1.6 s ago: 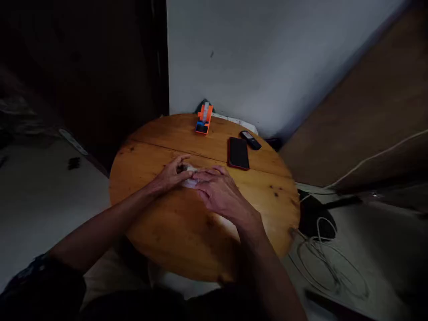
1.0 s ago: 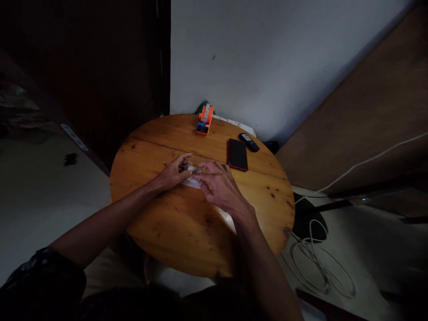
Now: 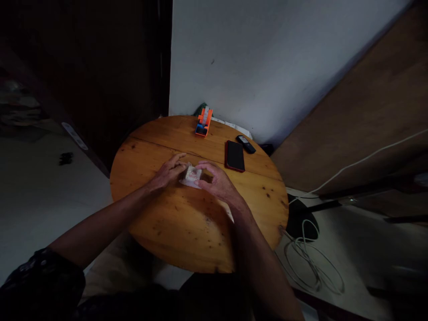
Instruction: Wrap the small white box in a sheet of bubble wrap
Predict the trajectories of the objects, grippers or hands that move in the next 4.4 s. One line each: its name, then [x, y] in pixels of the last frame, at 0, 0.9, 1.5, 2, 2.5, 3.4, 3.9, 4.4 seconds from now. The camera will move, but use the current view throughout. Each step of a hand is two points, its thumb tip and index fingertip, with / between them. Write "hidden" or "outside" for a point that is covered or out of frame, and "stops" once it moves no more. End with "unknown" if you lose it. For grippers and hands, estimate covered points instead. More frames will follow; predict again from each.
small white box with red logo: [193, 175] [194, 175] [193, 178] [196, 182] [197, 183] [193, 188] stops
sheet of bubble wrap: [192, 178] [192, 179] [193, 180] [199, 180] [200, 173] [194, 182] [199, 174] [195, 174]
left hand: [186, 166]/[187, 155] [187, 168]/[187, 155] [190, 173]/[191, 158] [195, 189]/[198, 160] unknown
right hand: [197, 181]/[194, 170] [200, 173]/[198, 173] [199, 171]/[197, 174] [219, 159]/[217, 159] [207, 164]/[207, 168] [197, 172]/[199, 165] [214, 164]/[214, 166] [221, 166]/[221, 163]

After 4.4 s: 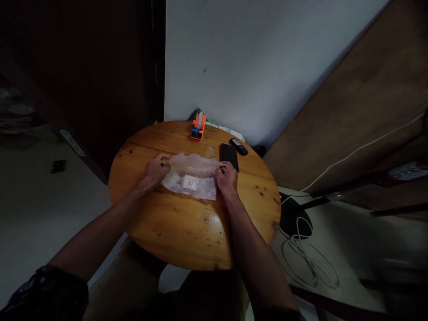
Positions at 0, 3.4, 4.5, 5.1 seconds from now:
small white box with red logo: [190, 184] [200, 177] [238, 186] [238, 186]
sheet of bubble wrap: [192, 176] [184, 189] stops
left hand: [169, 165]/[170, 159] [200, 205]/[201, 172] [201, 212]/[201, 177] [188, 187]/[182, 168]
right hand: [216, 167]/[216, 165] [203, 184]/[197, 172] [186, 171]/[186, 168] [203, 172]/[202, 167]

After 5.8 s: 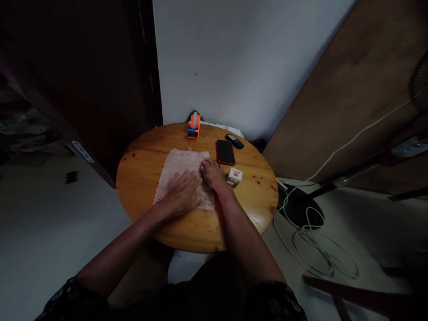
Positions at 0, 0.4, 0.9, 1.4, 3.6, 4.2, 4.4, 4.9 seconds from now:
small white box with red logo: [235, 177] [235, 177] [232, 177] [180, 176] [188, 178] stops
sheet of bubble wrap: [184, 177] [184, 177] [184, 177] [184, 177] [184, 177] [185, 176] [185, 172] [187, 167]
left hand: [200, 199]/[199, 180] [210, 208]/[205, 183] [211, 208]/[205, 184] [209, 207]/[206, 182] [180, 195]/[183, 171] [178, 199]/[182, 197] [178, 190]/[181, 192] [181, 173]/[181, 174]
right hand: [202, 167]/[201, 162] [205, 166]/[202, 160] [228, 182]/[229, 166] [182, 177]/[183, 170] [190, 185]/[188, 173] [190, 174]/[189, 172] [193, 171]/[190, 172] [193, 179]/[195, 175]

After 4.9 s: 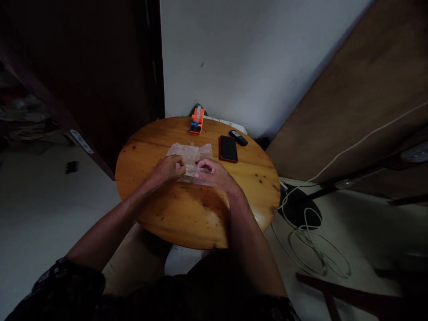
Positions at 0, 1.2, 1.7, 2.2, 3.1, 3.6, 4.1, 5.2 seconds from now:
sheet of bubble wrap: [190, 162] [191, 166] [191, 165] [190, 165] [188, 164] [188, 163] [197, 163] [200, 166]
left hand: [183, 168]/[183, 169] [185, 169]/[184, 171] [187, 169]/[187, 166] [186, 170]/[189, 166] [171, 170]/[176, 160] [166, 172]/[162, 169] [183, 168]/[181, 167] [192, 176]/[194, 173]
right hand: [195, 174]/[197, 171] [195, 170]/[199, 172] [198, 168]/[203, 171] [199, 167]/[202, 167] [186, 177]/[181, 172] [184, 177]/[181, 174] [186, 178]/[183, 168] [209, 169]/[214, 164]

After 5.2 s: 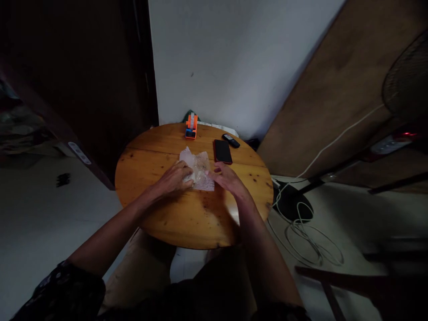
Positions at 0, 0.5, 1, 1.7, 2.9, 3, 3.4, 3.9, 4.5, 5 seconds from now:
sheet of bubble wrap: [198, 170] [197, 169] [191, 168] [187, 168] [191, 170] [191, 169] [191, 167] [188, 181] [187, 183] [187, 176]
left hand: [191, 180]/[192, 178] [192, 183]/[196, 177] [194, 182]/[197, 177] [186, 173]/[189, 170] [190, 179]/[194, 177] [190, 179]/[194, 177] [189, 179]/[188, 178] [184, 183]/[183, 173] [187, 186]/[191, 176] [187, 169]/[186, 173]
right hand: [206, 173]/[210, 167] [204, 177]/[209, 166] [195, 172]/[197, 164] [190, 183]/[187, 162] [196, 160]/[200, 161] [191, 156]/[198, 158] [188, 156]/[194, 158] [190, 187]/[189, 185] [194, 188]/[187, 183] [187, 175]/[192, 159]

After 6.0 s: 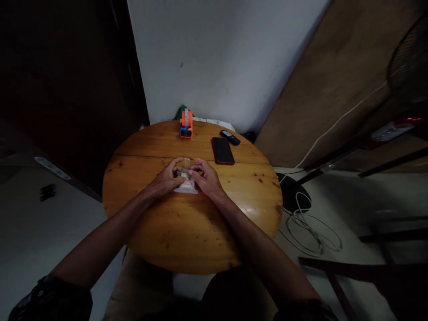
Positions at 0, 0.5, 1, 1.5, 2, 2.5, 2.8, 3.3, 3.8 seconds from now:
left hand: [185, 180]/[184, 160] [183, 180]/[182, 168] [184, 179]/[183, 162] [182, 178]/[184, 165] [184, 178]/[184, 167] [189, 178]/[188, 168] [185, 173]/[186, 164] [186, 173]/[185, 165] [182, 167]/[180, 162]
right hand: [187, 171]/[190, 159] [188, 162]/[190, 158] [189, 174]/[187, 174] [189, 188]/[183, 184] [188, 188]/[182, 184] [195, 187]/[188, 181] [200, 181]/[194, 177] [215, 166]/[213, 160] [216, 160]/[226, 151]

